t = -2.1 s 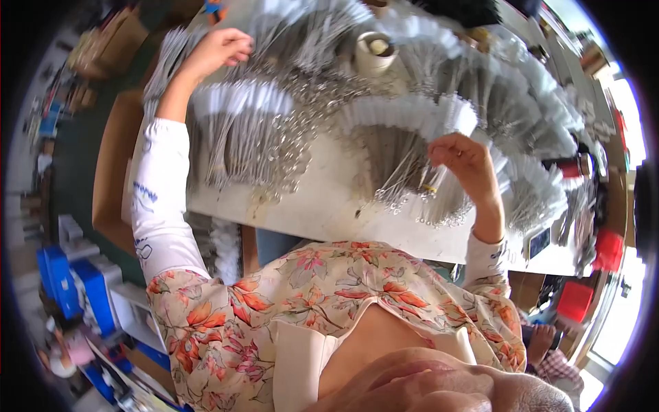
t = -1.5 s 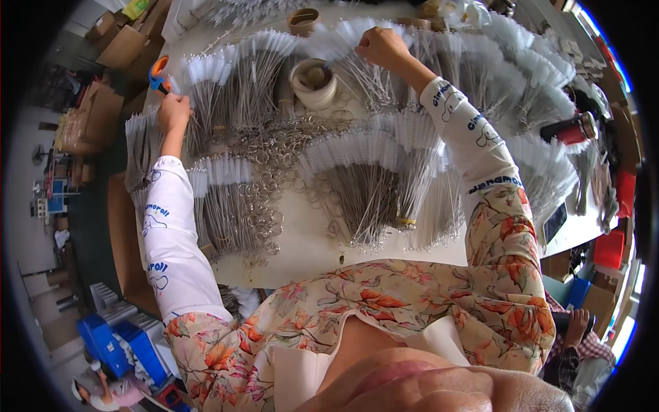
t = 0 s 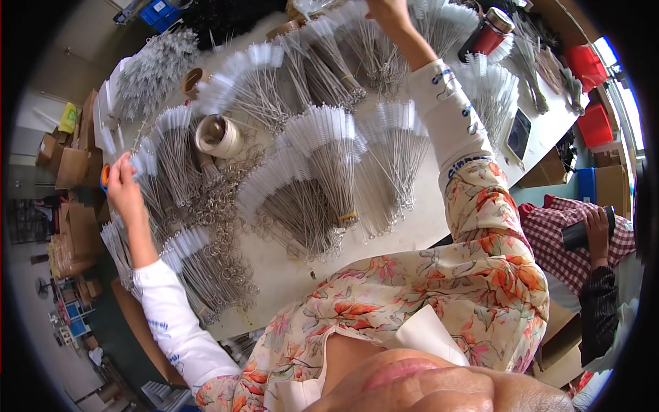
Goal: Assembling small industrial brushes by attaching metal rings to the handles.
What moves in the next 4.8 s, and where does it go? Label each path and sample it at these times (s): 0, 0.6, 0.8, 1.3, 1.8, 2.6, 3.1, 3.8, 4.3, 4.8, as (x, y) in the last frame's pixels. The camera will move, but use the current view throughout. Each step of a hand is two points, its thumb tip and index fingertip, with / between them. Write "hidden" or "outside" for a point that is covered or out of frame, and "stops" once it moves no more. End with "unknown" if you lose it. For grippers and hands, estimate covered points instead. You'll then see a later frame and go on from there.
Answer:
bunch of white wire-handled brushes: (117, 142) (145, 195) (189, 224) (310, 285) (451, 190) (392, 250) (297, 286) (252, 285) (252, 295) (256, 296)
metal ring: hidden hidden hidden hidden hidden hidden (278, 231) (269, 242) (275, 243) (269, 247)
left hand: (123, 160)/(126, 154) (158, 224)/(174, 221) (197, 213)/(208, 198) (313, 236)/(300, 226) (344, 267)/(342, 256) (252, 254)/(245, 254) (244, 287)/(247, 280) (244, 301)/(228, 297) (243, 303)/(236, 296) (243, 309)/(231, 302)
right hand: outside outside outside (332, 191)/(314, 192) (411, 241)/(405, 235) (329, 271)/(329, 266) (265, 304)/(259, 302) (254, 300)/(254, 298) (252, 310)/(256, 306) (259, 307)/(264, 306)

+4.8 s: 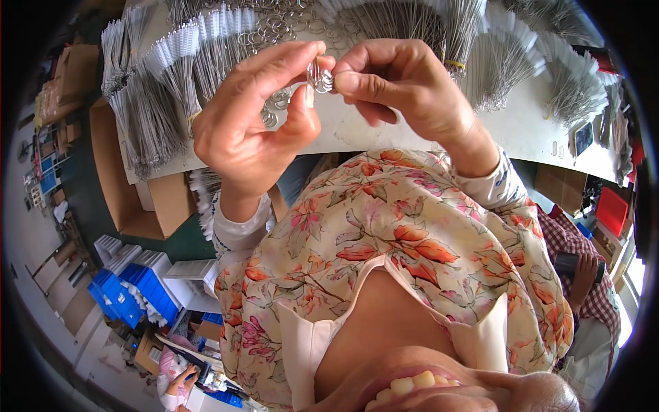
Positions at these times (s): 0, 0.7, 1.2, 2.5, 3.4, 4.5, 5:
bunch of white wire-handled brushes: (324, 80) (424, 115) (390, 118) stops
metal ring: (313, 74) hidden hidden (253, 113) hidden hidden hidden
bunch of thin white wire brushes: hidden hidden hidden hidden outside (342, 92) (509, 132)
left hand: (303, 83)/(305, 48) (281, 66)/(281, 42) (226, 56)/(222, 61) (134, 118)/(135, 112) (362, 35)/(371, 6) (345, 128)/(334, 62) (377, 137)/(370, 119)
right hand: (341, 83)/(339, 93) (327, 93)/(327, 91) (341, 23)/(351, 20) (562, 59)/(554, 57) outside (353, 88)/(351, 100) (436, 125)/(438, 125)

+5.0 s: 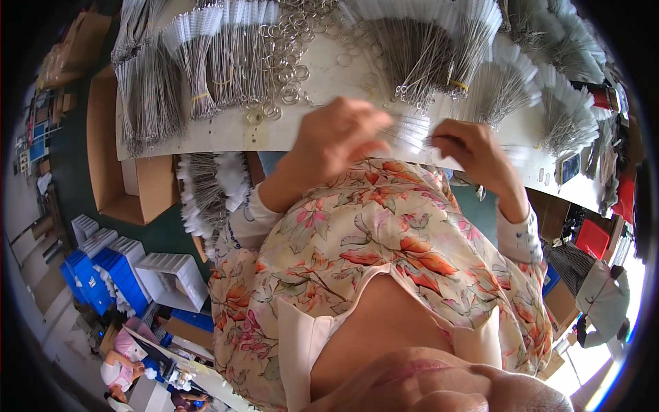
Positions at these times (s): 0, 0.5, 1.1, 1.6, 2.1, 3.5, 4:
bunch of white wire-handled brushes: (404, 132) (329, 105) (343, 109) (349, 95) (340, 80) (264, 108) hidden
metal ring: hidden (302, 95) (325, 113) (328, 97) (325, 75) (276, 33) hidden
bunch of thin white wire brushes: (505, 156) (436, 134) (357, 117) (366, 89) (342, 75) (266, 111) hidden
left hand: (382, 143)/(379, 125) (309, 93)/(302, 96) (319, 101)/(339, 89) (328, 86)/(341, 59) (320, 65)/(339, 35) (199, 75)/(226, 59) (254, 169)/(254, 165)
right hand: (437, 141)/(438, 141) (346, 124)/(350, 118) (362, 118)/(359, 131) (375, 87)/(365, 101) (357, 79)/(351, 79) (292, 101)/(289, 82) (317, 130)/(313, 127)

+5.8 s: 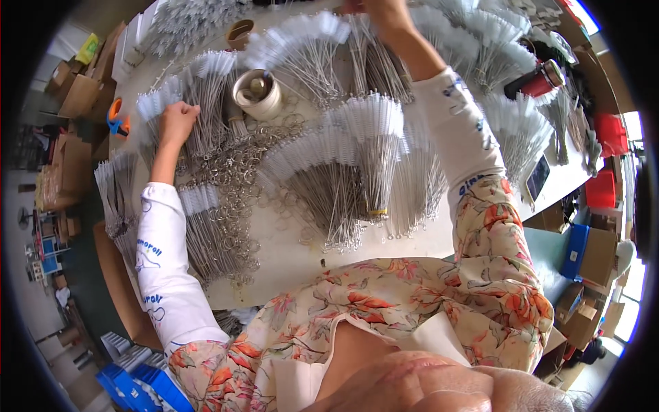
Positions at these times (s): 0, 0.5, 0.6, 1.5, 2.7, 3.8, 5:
bunch of white wire-handled brushes: hidden (138, 75) (138, 90) (156, 208) (474, 205) (312, 270) (331, 269)
metal ring: hidden hidden hidden hidden hidden (275, 267) (250, 295)
left hand: (196, 105)/(188, 114) (164, 102)/(163, 99) (159, 118)/(159, 111) (167, 237)/(187, 233) (343, 261)/(342, 252) (264, 262)/(273, 257) (255, 288)/(248, 276)
right hand: outside (364, 43)/(370, 37) (365, 41)/(371, 37) (422, 30)/(427, 29) (405, 234)/(411, 231) (299, 278)/(294, 273) (272, 300)/(265, 298)

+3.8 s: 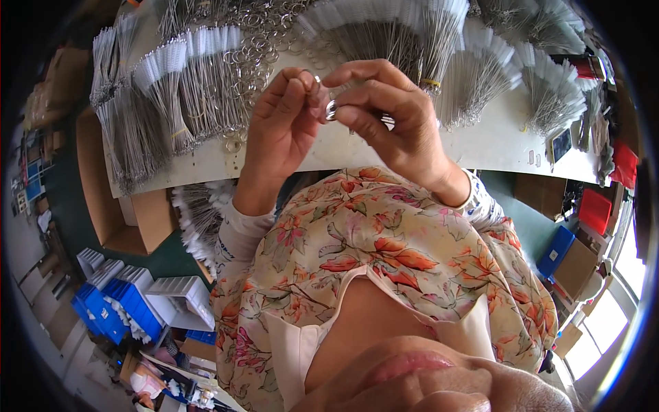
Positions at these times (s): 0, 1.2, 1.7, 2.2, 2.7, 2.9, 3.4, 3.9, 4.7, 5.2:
bunch of white wire-handled brushes: (355, 113) (393, 101) (274, 91) (365, 131) (342, 133) stops
metal ring: (317, 81) (270, 111) (263, 96) (271, 141) (269, 141) (269, 141) (269, 141) (269, 141) hidden hidden
bunch of thin white wire brushes: hidden hidden hidden hidden hidden (330, 1) (483, 38) (451, 30) (286, 33) (292, 55)
left hand: (294, 87)/(309, 82) (272, 119)/(271, 90) (262, 107)/(259, 74) (227, 72)/(216, 81) (160, 74)/(167, 62) (149, 104)/(142, 117) (148, 114)/(144, 120) (95, 123)/(95, 112) (295, 56)/(298, 50) (301, 117)/(206, 55)
right hand: (341, 112)/(336, 103) (293, 140)/(286, 130) (278, 89)/(279, 96) (284, 139)/(284, 133) (324, 42)/(329, 38) (332, 13)/(338, 10) (476, 52)/(483, 54) (545, 52)/(541, 55) (309, 80)/(290, 32) (313, 67)/(304, 77)

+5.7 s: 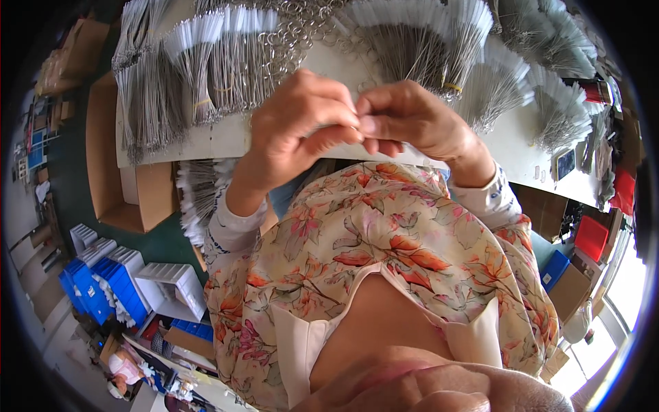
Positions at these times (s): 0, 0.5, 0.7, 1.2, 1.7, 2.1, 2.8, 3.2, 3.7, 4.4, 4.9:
bunch of white wire-handled brushes: (350, 124) (332, 124) (308, 115) (331, 112) (335, 85) (339, 104) (327, 82) (278, 90) hidden hidden hidden
metal ring: hidden (293, 120) (298, 101) (322, 97) (339, 71) (332, 68) (309, 65) (276, 56) hidden hidden hidden
bunch of thin white wire brushes: (361, 124) (438, 138) (412, 122) (346, 121) (335, 66) (332, 95) (327, 80) (279, 88) hidden hidden hidden
left hand: (359, 139)/(353, 116) (294, 118)/(291, 115) (289, 96)/(291, 90) (304, 104)/(319, 77) (315, 78)/(316, 45) (308, 70)/(323, 38) (291, 58)/(306, 51) (260, 41)/(284, 41) (253, 165)/(251, 165) (276, 173)/(275, 168) outside
right hand: (359, 128)/(356, 140) (360, 142)/(356, 139) (324, 123)/(323, 120) (349, 117)/(345, 130) (348, 64)/(337, 71) (338, 90)/(332, 87) (341, 79)/(331, 73) (302, 87)/(294, 76) (317, 103)/(311, 101) (329, 100)/(323, 99) outside

